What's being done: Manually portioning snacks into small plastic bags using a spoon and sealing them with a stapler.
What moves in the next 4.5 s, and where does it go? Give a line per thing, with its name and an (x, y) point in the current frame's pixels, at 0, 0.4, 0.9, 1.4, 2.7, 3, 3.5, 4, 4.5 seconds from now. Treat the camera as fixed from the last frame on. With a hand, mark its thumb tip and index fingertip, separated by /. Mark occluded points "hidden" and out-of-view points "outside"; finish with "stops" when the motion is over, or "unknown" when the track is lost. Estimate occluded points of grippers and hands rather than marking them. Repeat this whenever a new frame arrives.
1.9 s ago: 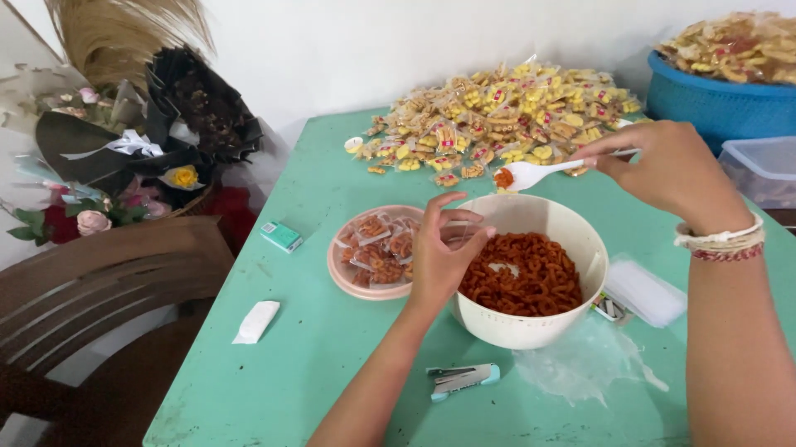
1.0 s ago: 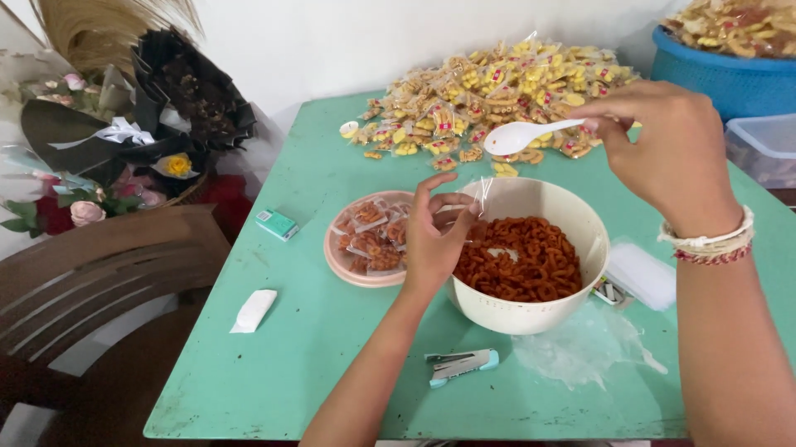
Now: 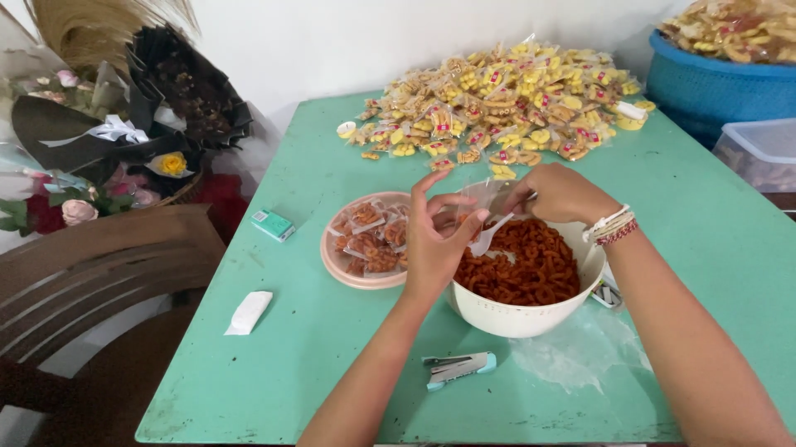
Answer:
white plastic spoon: (499, 225) (504, 224) (499, 238) (502, 240) (505, 241) (502, 243) (502, 240) (499, 234) (506, 226)

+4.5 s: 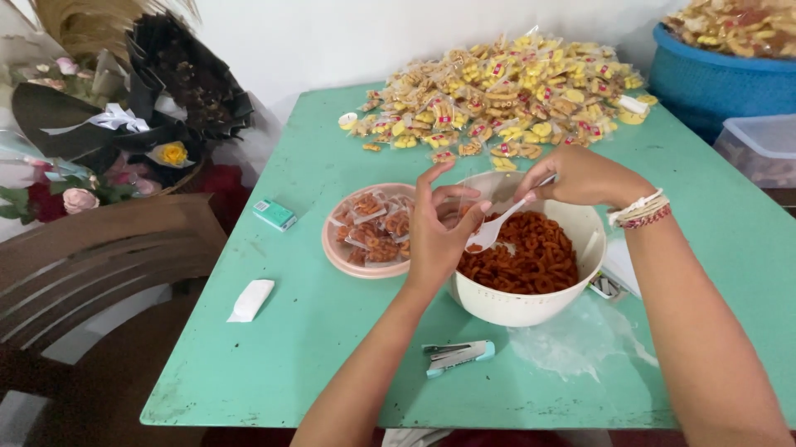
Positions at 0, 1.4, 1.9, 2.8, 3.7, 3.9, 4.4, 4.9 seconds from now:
white plastic spoon: (506, 216) (548, 145) (559, 123) (504, 215) (502, 225) stops
right hand: (522, 197)/(514, 200) (578, 139)/(571, 141) (592, 116)/(586, 118) (524, 199)/(512, 200) (521, 205)/(512, 206) (525, 200)/(510, 203) (517, 210)/(512, 206) (519, 210)/(513, 208)

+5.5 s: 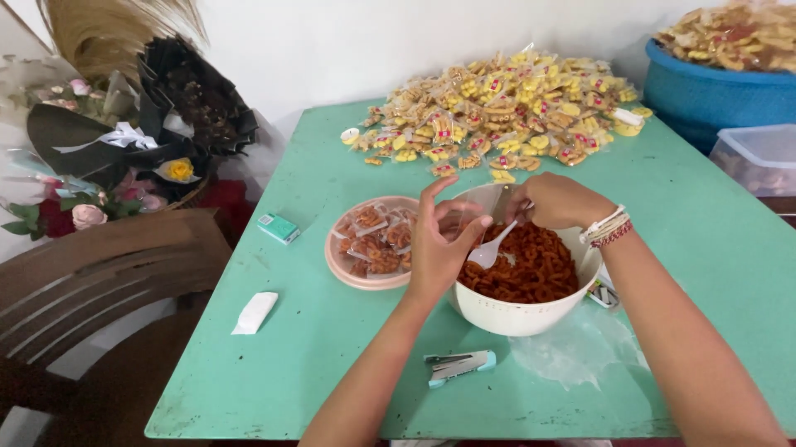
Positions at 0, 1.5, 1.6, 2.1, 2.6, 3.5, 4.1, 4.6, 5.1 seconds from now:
white plastic spoon: (500, 238) (502, 238) (502, 238) (504, 236) (517, 215) (568, 159) (553, 172) (555, 155) (533, 217)
left hand: (486, 217)/(455, 178) (488, 217)/(456, 177) (489, 217)/(457, 177) (489, 218)/(457, 177) (489, 216)/(460, 177) (496, 223)/(463, 178) (499, 226)/(470, 183) stops
right hand: (521, 219)/(511, 224) (522, 216)/(509, 219) (522, 217)/(509, 219) (520, 217)/(512, 222) (542, 196)/(525, 208) (602, 145)/(592, 153) (587, 164)/(573, 160) (601, 145)/(585, 139) (552, 199)/(548, 205)

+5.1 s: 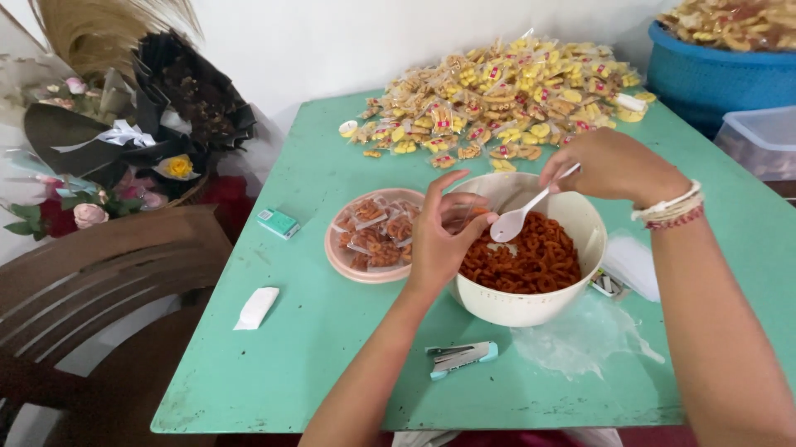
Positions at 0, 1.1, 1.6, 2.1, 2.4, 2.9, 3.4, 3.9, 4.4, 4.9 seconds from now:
white plastic spoon: (531, 205) (516, 219) (516, 221) (510, 219) (513, 215) (513, 208) (510, 211) (508, 215) (520, 194) (550, 139)
left hand: (494, 213)/(468, 172) (478, 204)/(472, 179) (480, 204)/(471, 179) stops
right hand: (550, 186)/(546, 193) (534, 198)/(525, 201) (533, 199)/(525, 203) (519, 202)/(513, 200) (529, 194)/(520, 197) (531, 193)/(522, 196) (524, 194)/(517, 194) (523, 198)/(515, 200) (536, 179)/(528, 181) (583, 128)/(579, 133)

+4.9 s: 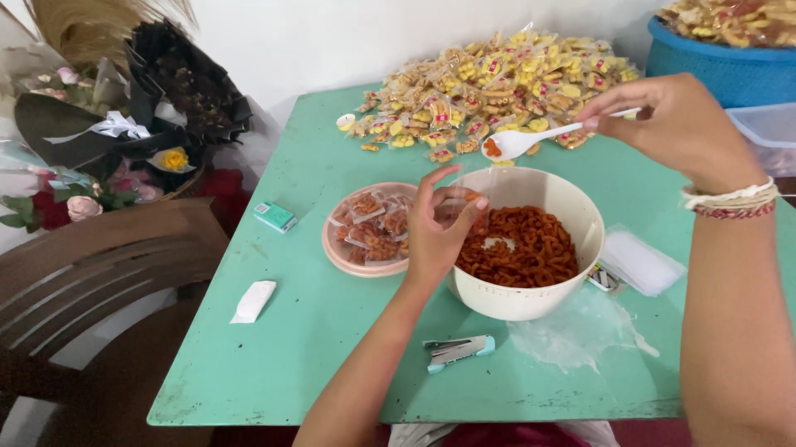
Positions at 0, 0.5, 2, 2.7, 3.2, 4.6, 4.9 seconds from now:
white plastic spoon: (550, 133) (550, 133) (574, 114) (552, 196) (546, 199) (525, 239) (525, 239)
small clear plastic snack bag: (471, 201) (472, 201) (473, 198) (468, 203) (475, 210) (482, 203) (506, 221)
left hand: (483, 200)/(460, 166) (484, 200)/(461, 166) (474, 194)/(462, 167) (482, 201)/(482, 185) (477, 201)/(486, 193) (481, 198)/(477, 171) (502, 209)/(500, 199)
right hand: (583, 121)/(580, 126) (585, 122)/(581, 125) (614, 103)/(610, 99) (578, 177)/(567, 184) (573, 179)/(555, 185) (478, 218)/(472, 192) (517, 204)/(517, 191)

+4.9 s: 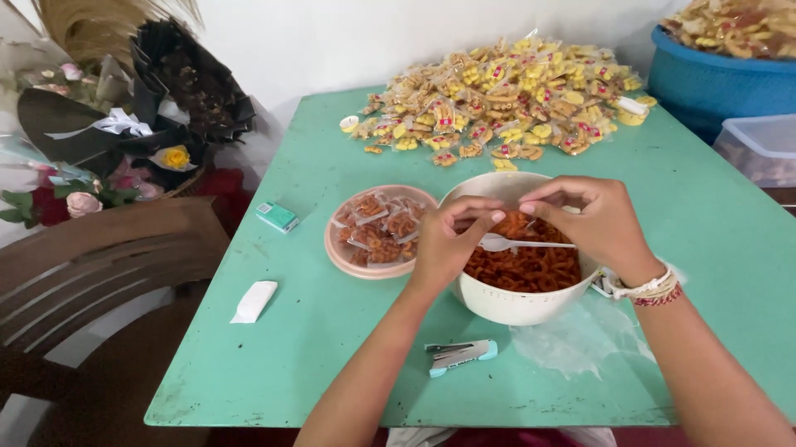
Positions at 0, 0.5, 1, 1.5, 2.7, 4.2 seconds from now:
small clear plastic snack bag: (510, 225) (510, 230) (508, 234) (509, 235) (515, 230) (518, 239)
right hand: (522, 208)/(522, 195) (526, 208)/(524, 197) (530, 208)/(522, 199) (533, 205)/(520, 195) (530, 202)/(525, 194) (536, 214)/(531, 215)

